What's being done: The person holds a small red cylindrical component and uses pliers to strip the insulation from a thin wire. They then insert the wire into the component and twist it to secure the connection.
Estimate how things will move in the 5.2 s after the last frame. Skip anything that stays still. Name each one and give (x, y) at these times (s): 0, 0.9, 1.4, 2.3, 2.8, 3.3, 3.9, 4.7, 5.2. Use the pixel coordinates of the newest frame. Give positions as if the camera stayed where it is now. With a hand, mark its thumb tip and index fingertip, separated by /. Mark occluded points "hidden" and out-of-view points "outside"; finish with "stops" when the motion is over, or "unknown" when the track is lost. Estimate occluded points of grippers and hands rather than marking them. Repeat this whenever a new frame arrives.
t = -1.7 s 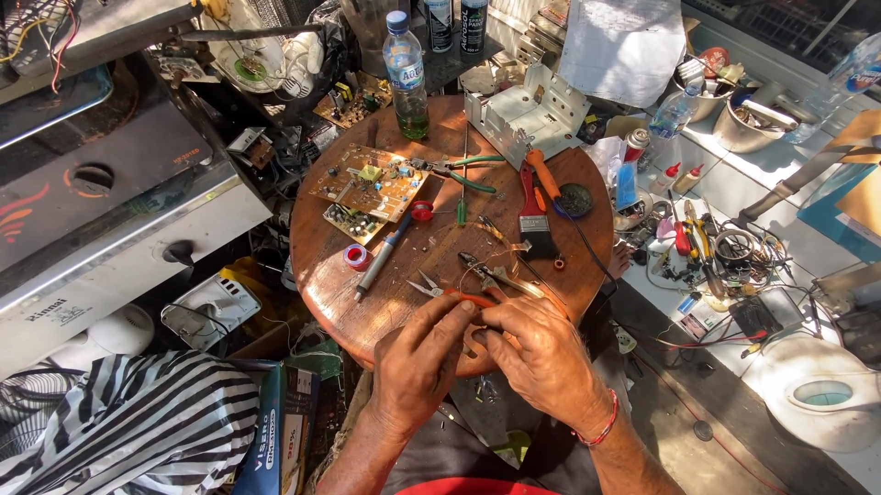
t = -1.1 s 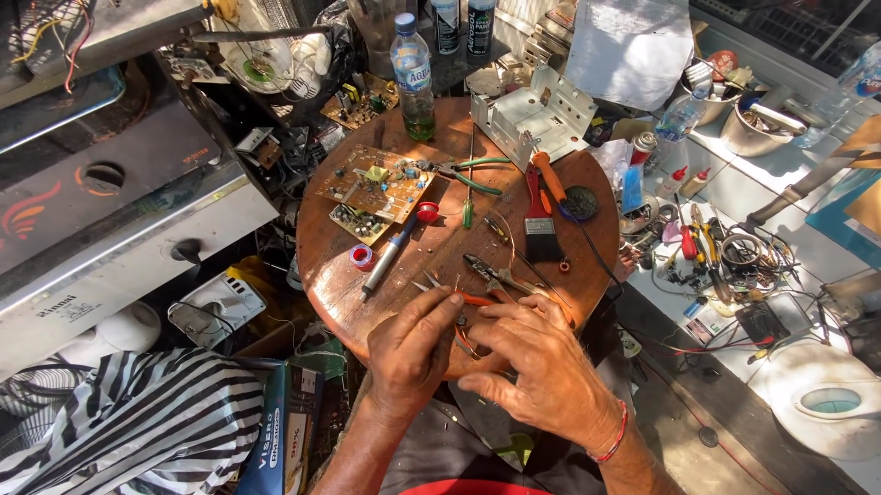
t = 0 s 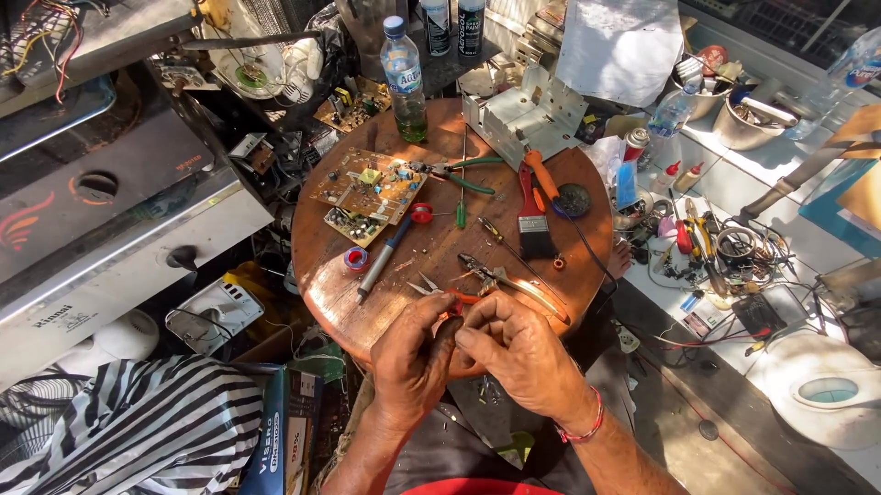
small red cylindrical component: (456, 311) (451, 313) (463, 318) (463, 334) (469, 332) (471, 325) (474, 328) (476, 328) (475, 320)
thin copper wire: (482, 298) (480, 310) (483, 319) (483, 330) (492, 326) (492, 327) (491, 326) (479, 369) (486, 358)
left hand: (456, 323)/(448, 300) (452, 326)/(450, 306) (462, 332)/(460, 310) (463, 340)/(471, 313) (465, 346)/(471, 318) (469, 338)/(471, 314) (473, 340)/(476, 318) (470, 342)/(471, 320) (477, 332)/(470, 309)
right hand: (462, 331)/(468, 338) (486, 315)/(480, 310) (483, 323)/(483, 325) (491, 335)/(480, 324) (497, 329)/(496, 324) (496, 336)/(494, 315) (491, 328)/(489, 317) (486, 387)/(480, 380) (487, 346)/(486, 323)

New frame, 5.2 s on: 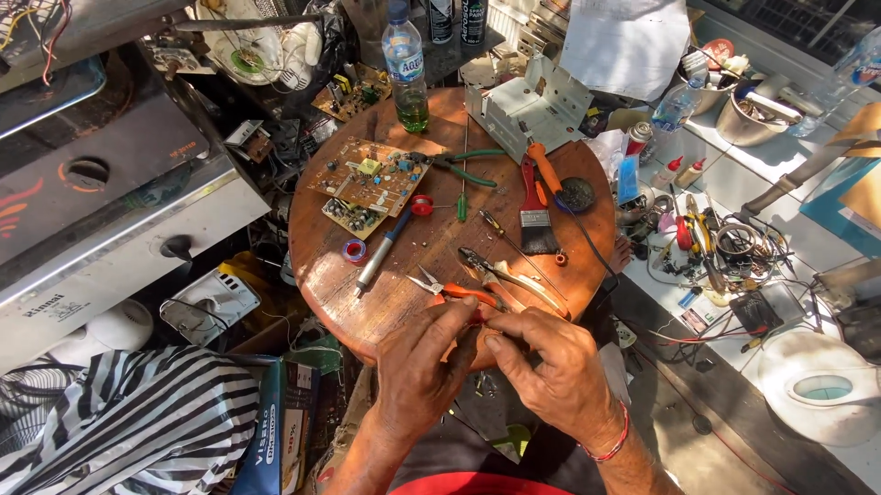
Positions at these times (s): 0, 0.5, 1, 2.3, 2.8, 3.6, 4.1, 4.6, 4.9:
small red cylindrical component: (478, 315) (450, 305) (447, 294) (465, 317) (487, 335) (477, 327) (468, 319) (458, 310) (453, 305)
thin copper wire: (489, 354) (495, 345) (502, 336) (491, 316) (502, 333) (494, 330) (465, 334) (456, 330) (487, 322)
left hand: (479, 327)/(473, 304) (458, 310)/(448, 294) (452, 301)/(449, 289) (465, 330)/(469, 307) (485, 347)/(491, 328) (480, 335)/(481, 317) (460, 325)/(459, 305) (453, 319)/(448, 300) (459, 315)/(448, 294)
right hand: (489, 342)/(489, 318) (500, 410)/(491, 387) (531, 397)/(525, 398) (493, 323)/(492, 322) (498, 343)/(511, 325) (492, 336)/(490, 313) (480, 343)/(478, 344) (466, 350)/(466, 351) (510, 371)/(483, 342)

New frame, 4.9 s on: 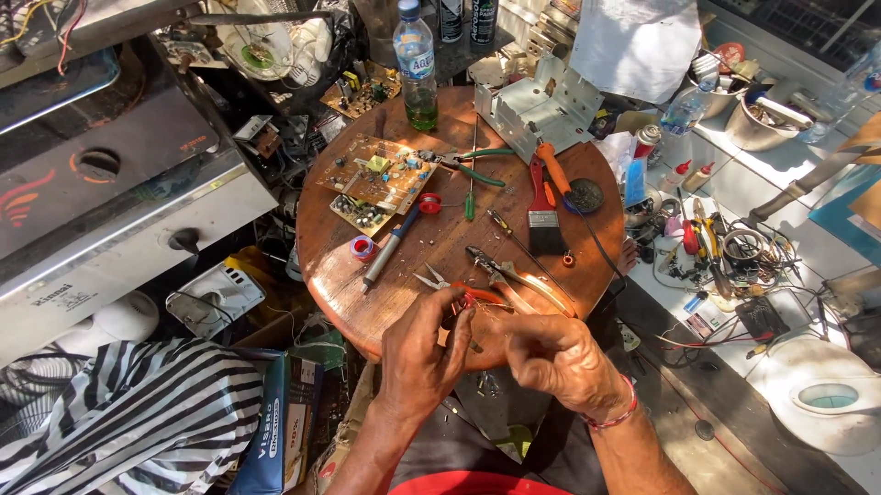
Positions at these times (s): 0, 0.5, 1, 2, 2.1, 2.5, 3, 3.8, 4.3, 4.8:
small red cylindrical component: (461, 304) (436, 279) (400, 278) (379, 270) (383, 269) (430, 263) (439, 265) (428, 261) (416, 261) (400, 265)
thin copper wire: (496, 322) (469, 267) (473, 281) (429, 258) (429, 258) (463, 257) (475, 261) hidden hidden hidden
cutting pliers with worn orange and beige handles: (513, 279) (513, 279) (513, 279) (502, 265) (513, 254) (473, 318) (478, 317) (460, 305) (456, 309) (485, 300)
left hand: (467, 314)/(457, 293) (442, 294)/(431, 275) (404, 282)/(400, 278) (381, 273)/(375, 275) (385, 271)/(381, 274) (433, 270)/(429, 271) (443, 272)/(436, 271) (429, 265)/(425, 268) (420, 266)/(418, 267) (402, 270)/(397, 264)
right hand: (519, 371)/(491, 342) (532, 348)/(500, 321) (549, 265)/(551, 225) (524, 300)/(533, 268) (533, 289)/(533, 266) (496, 383)/(489, 361) (490, 370)/(502, 365) (465, 347)/(454, 326) (466, 358)/(441, 327) (517, 332)/(473, 315)

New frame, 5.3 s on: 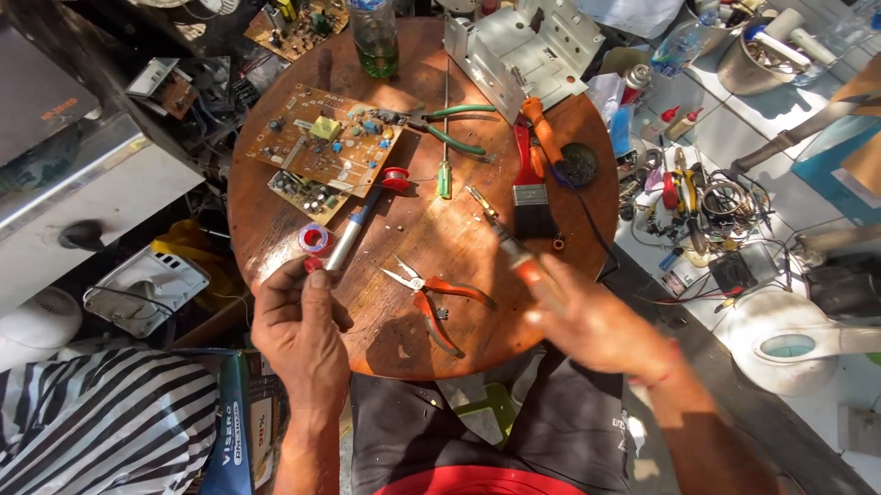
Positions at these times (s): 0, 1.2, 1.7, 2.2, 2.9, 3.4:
small red cylindrical component: (312, 264) (373, 316) (393, 310) (424, 327) (457, 377) (477, 391)
cutting pliers with worn orange and beige handles: (529, 269) (493, 281) stops
left hand: (315, 275)/(309, 266) (373, 329)/(370, 313) (386, 320)/(398, 316) (424, 336)/(426, 329) (460, 393)/(455, 368) (473, 402)/(475, 383)
right hand: (534, 317)/(522, 281) (564, 203)/(566, 203) (716, 423)/(712, 423) unknown

